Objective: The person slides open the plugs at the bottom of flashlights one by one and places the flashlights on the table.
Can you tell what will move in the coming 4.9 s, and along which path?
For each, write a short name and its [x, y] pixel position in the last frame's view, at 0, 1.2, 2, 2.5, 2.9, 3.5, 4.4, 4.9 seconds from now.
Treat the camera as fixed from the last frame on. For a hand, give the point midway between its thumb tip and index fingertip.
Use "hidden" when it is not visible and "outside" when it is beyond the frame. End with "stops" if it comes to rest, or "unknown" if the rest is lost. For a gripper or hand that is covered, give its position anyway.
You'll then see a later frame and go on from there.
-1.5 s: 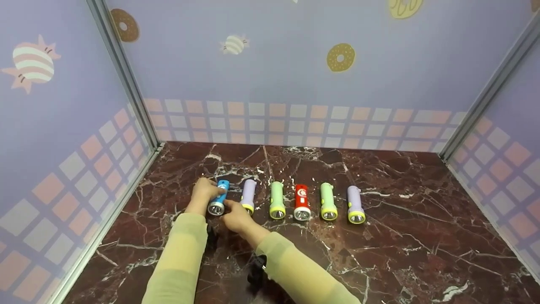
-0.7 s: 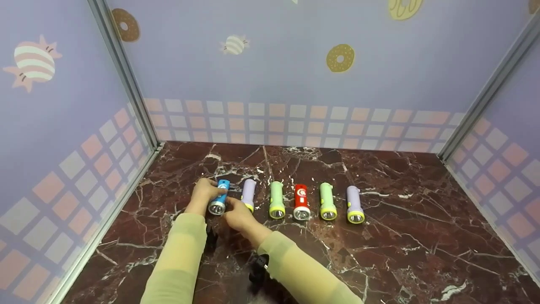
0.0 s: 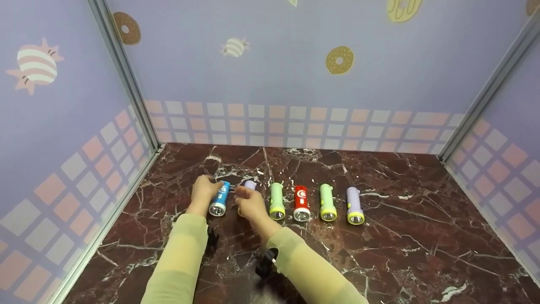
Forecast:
purple flashlight with yellow rim: [249, 187] [247, 198] [248, 198] [248, 194] [249, 189] [252, 185] [266, 183] [273, 185]
left hand: [215, 177] [242, 184] [245, 187] [244, 181] [244, 176] [249, 171] [260, 170] [267, 173]
right hand: [234, 191] [249, 192] [249, 195] [249, 190] [249, 186] [253, 183] [267, 182] [275, 186]

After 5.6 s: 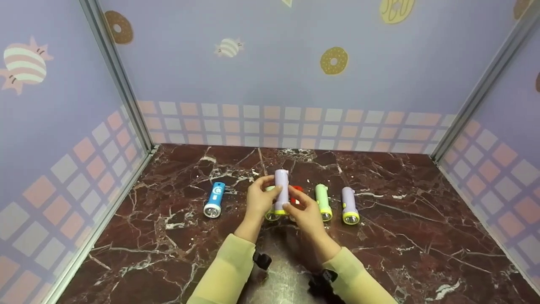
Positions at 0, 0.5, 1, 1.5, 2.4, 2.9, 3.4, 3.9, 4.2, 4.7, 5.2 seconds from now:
purple flashlight with yellow rim: [282, 192] [288, 198] [289, 200] [290, 200] [288, 204] [286, 205] stops
left hand: [275, 179] [282, 184] stops
right hand: [284, 192] [290, 198] [291, 199] [291, 199] [289, 203] [287, 204] stops

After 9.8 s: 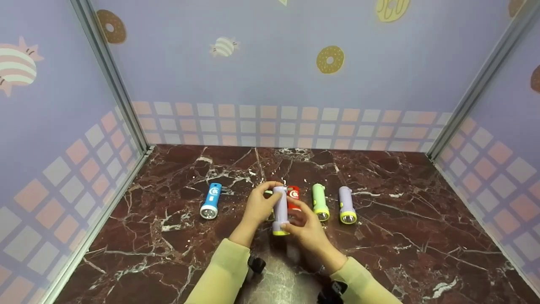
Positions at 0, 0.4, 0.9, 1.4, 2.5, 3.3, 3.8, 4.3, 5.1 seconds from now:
purple flashlight with yellow rim: [280, 210] [280, 210] [280, 211] [281, 210] [287, 203] [283, 199] [282, 197] [281, 198] [275, 195]
left hand: [279, 187] [279, 187] [279, 187] [280, 185] [283, 186] [278, 182] [276, 181] [276, 182] [270, 178]
right hand: [281, 209] [281, 209] [281, 209] [281, 208] [289, 201] [287, 201] [286, 203] [285, 204] [279, 199]

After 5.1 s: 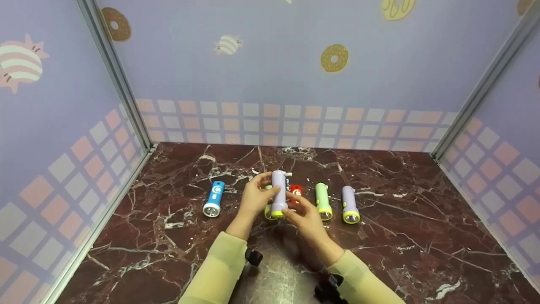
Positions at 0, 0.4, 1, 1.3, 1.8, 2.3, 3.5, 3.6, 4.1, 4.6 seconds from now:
purple flashlight with yellow rim: [278, 193] [272, 189] [261, 189] [256, 188] [249, 189] [245, 193] [242, 198] stops
left hand: [273, 177] [266, 173] [256, 173] [251, 172] [245, 173] [241, 177] [237, 186] stops
right hand: [282, 198] [274, 194] [264, 191] [259, 190] [251, 190] [247, 194] [244, 203] stops

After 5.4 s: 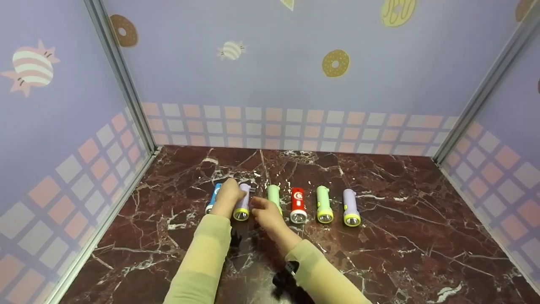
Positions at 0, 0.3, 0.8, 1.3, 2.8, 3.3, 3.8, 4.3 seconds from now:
green flashlight with yellow rim: [274, 198] [274, 198] [274, 198] [273, 203] [272, 200] [274, 193] [278, 193] [285, 195]
left hand: [238, 189] [236, 181] [251, 173] [265, 184] [268, 188] [268, 179] [271, 178] [280, 180]
right hand: [250, 201] [254, 195] [272, 186] [275, 191] [274, 196] [276, 189] [280, 191] [287, 194]

